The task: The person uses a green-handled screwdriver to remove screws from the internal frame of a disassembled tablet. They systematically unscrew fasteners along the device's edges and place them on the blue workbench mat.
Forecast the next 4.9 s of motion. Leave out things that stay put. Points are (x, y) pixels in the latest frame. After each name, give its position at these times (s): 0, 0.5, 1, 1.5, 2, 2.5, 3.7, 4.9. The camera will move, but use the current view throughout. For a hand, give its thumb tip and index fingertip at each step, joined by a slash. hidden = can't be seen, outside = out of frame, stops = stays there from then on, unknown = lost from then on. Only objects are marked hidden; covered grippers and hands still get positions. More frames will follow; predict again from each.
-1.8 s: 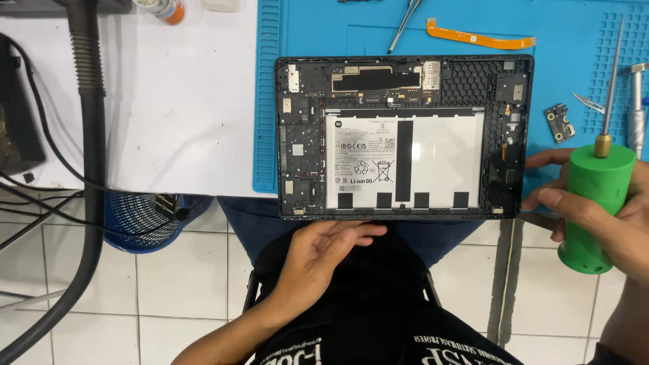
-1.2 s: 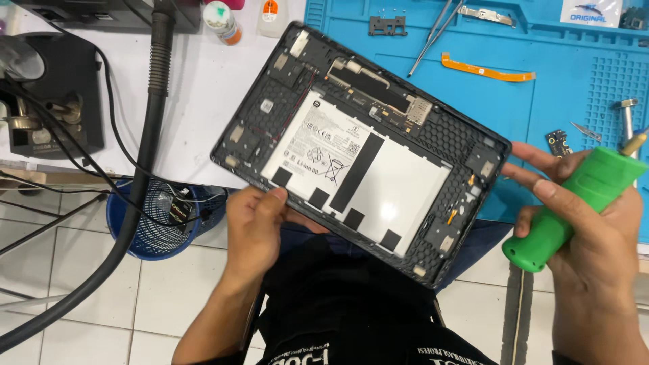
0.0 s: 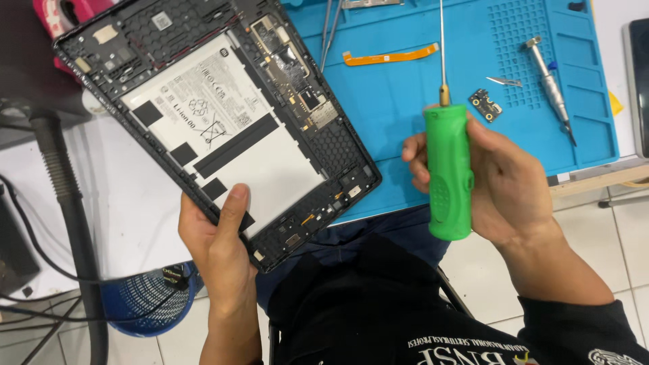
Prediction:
opened black tablet with white battery: (221, 126) (221, 123) (209, 127) (202, 125) (199, 127) (196, 130) (186, 132) (175, 136)
green-handled screwdriver tool: (448, 160) (443, 139) (421, 240) (411, 243) (410, 243) (408, 244) (409, 246) (410, 251)
left hand: (240, 185)/(216, 159) (243, 186)/(214, 157) (231, 186)/(197, 166) (225, 188)/(193, 165) (223, 188)/(188, 163) (222, 193)/(188, 167) (218, 193)/(178, 173) (213, 199)/(168, 179)
right hand: (471, 122)/(426, 126) (451, 118)/(424, 73) (394, 251)/(402, 167) (384, 248)/(388, 168) (383, 250)/(386, 170) (381, 249)/(385, 172) (383, 252)/(385, 179) (385, 255)/(390, 185)

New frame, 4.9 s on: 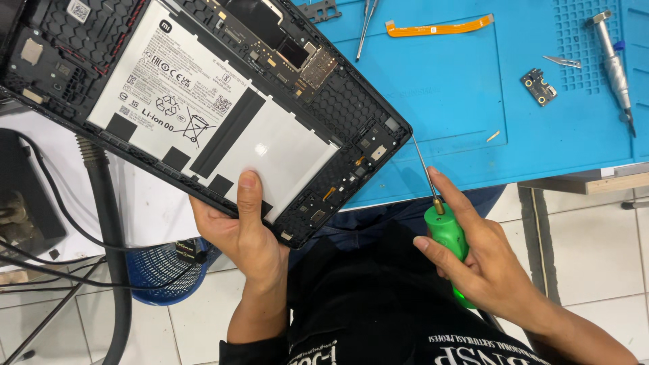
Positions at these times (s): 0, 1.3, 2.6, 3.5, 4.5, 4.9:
green-handled screwdriver tool: (448, 239) (436, 235) (442, 234) (447, 232) (466, 226) (472, 224)
right hand: (421, 243)/(430, 169) (409, 239)/(421, 167) (413, 239)/(422, 167) (416, 234)/(422, 164) (436, 232)/(429, 163) (441, 233)/(436, 160)

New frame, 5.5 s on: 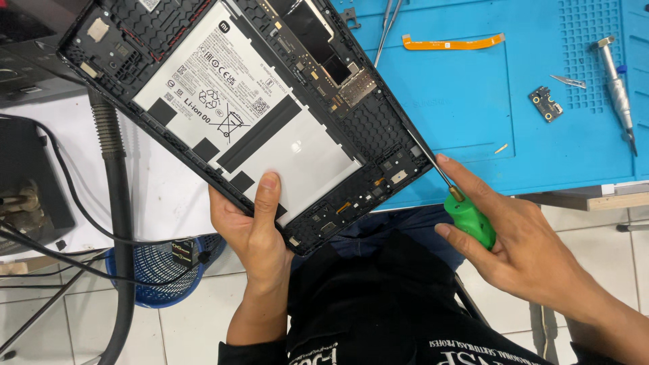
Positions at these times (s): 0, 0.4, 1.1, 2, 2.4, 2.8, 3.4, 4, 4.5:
green-handled screwdriver tool: (474, 224) (472, 220) (466, 218) (464, 212) (460, 214) (467, 218) (462, 210) (461, 210) (456, 213)
right hand: (444, 231)/(441, 158) (442, 226)/(440, 154) (437, 225)/(440, 151) (437, 219)/(437, 146) (434, 218)/(435, 144) (439, 224)/(444, 148) (434, 219)/(433, 143) stops

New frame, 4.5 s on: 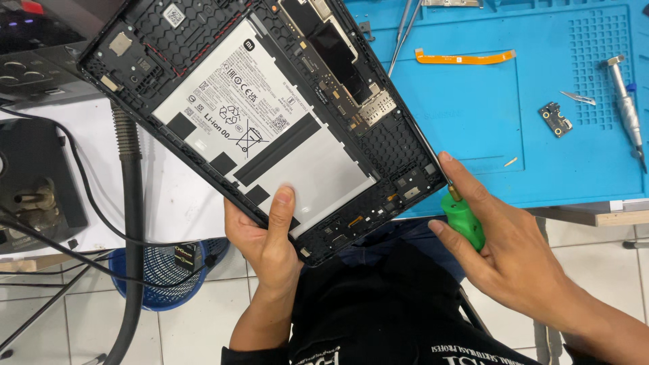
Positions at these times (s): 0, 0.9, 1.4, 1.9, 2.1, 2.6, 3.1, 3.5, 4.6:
opened black tablet with white battery: (267, 125) (269, 122) (272, 124) (276, 125) (276, 125) (269, 129) (266, 130) (269, 129) (284, 130)
green-handled screwdriver tool: (467, 224) (476, 224) (480, 222) (479, 219) (478, 219) (468, 219) (463, 223) (470, 218) (491, 217)
left hand: (283, 188)/(249, 159) (284, 186)/(245, 155) (286, 187)/(250, 156) (290, 187)/(254, 156) (290, 188)/(254, 157) (289, 192)/(252, 163) (287, 192)/(252, 165) (288, 191)/(253, 162) (295, 192)/(263, 163)
right hand: (440, 229)/(446, 155) (449, 231)/(448, 160) (450, 228)/(444, 157) (448, 227)/(443, 158) (449, 226)/(441, 157) (439, 225)/(439, 151) (437, 230)/(444, 152) (440, 224)/(442, 150) (461, 230)/(440, 162)

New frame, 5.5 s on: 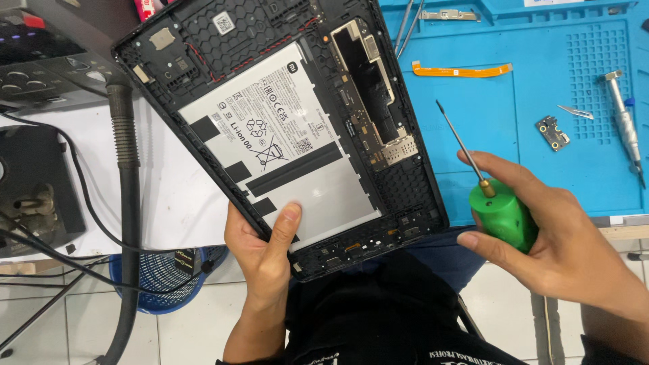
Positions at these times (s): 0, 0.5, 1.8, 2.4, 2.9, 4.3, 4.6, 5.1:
opened black tablet with white battery: (287, 144) (294, 146) (293, 148) (298, 152) (304, 154) (316, 158) (317, 155) (343, 193)
green-handled screwdriver tool: (506, 219) (493, 207) (492, 200) (492, 192) (498, 181) (510, 159) (508, 159) (502, 190)
left hand: (293, 205)/(269, 181) (298, 208)/(277, 187) (301, 211)/(277, 187) (302, 214)/(280, 191) (305, 216)/(284, 192) (310, 222)/(290, 196) (311, 221)/(293, 194) (319, 254)/(309, 228)
right hand: (467, 240)/(465, 155) (463, 221)/(455, 138) (463, 213)/(459, 133) (464, 201)/(464, 123) (468, 192)/(468, 112) (476, 169)/(487, 82) (475, 171)/(484, 85) (474, 202)/(474, 121)

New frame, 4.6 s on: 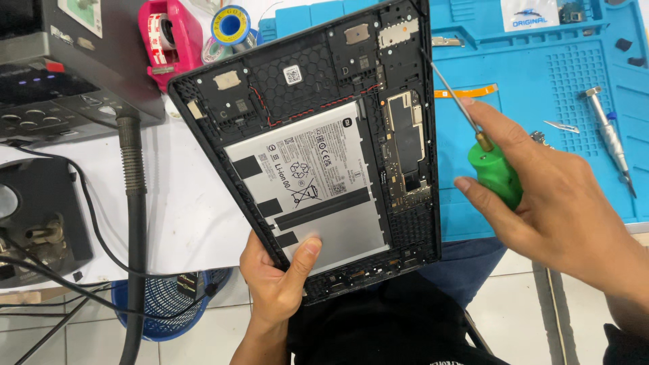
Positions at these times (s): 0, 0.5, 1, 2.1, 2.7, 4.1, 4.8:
opened black tablet with white battery: (316, 177) (343, 212) (345, 227) (345, 230) (349, 237) (354, 236) (357, 211)
green-handled screwdriver tool: (498, 175) (496, 204) (490, 207) (536, 138) (544, 147) (543, 111) (519, 218)
left hand: (313, 241)/(295, 215) (322, 273)/(311, 248) (327, 280)/(317, 256) (326, 277)/(317, 253) (324, 279)/(317, 251) (329, 275)/(317, 244) (316, 235)/(267, 216)
right hand: (468, 188)/(470, 108) (470, 217)/(464, 140) (467, 217)/(456, 148) (528, 149)/(483, 117) (537, 157)/(494, 126) (529, 115)/(489, 102) (498, 234)/(480, 171)

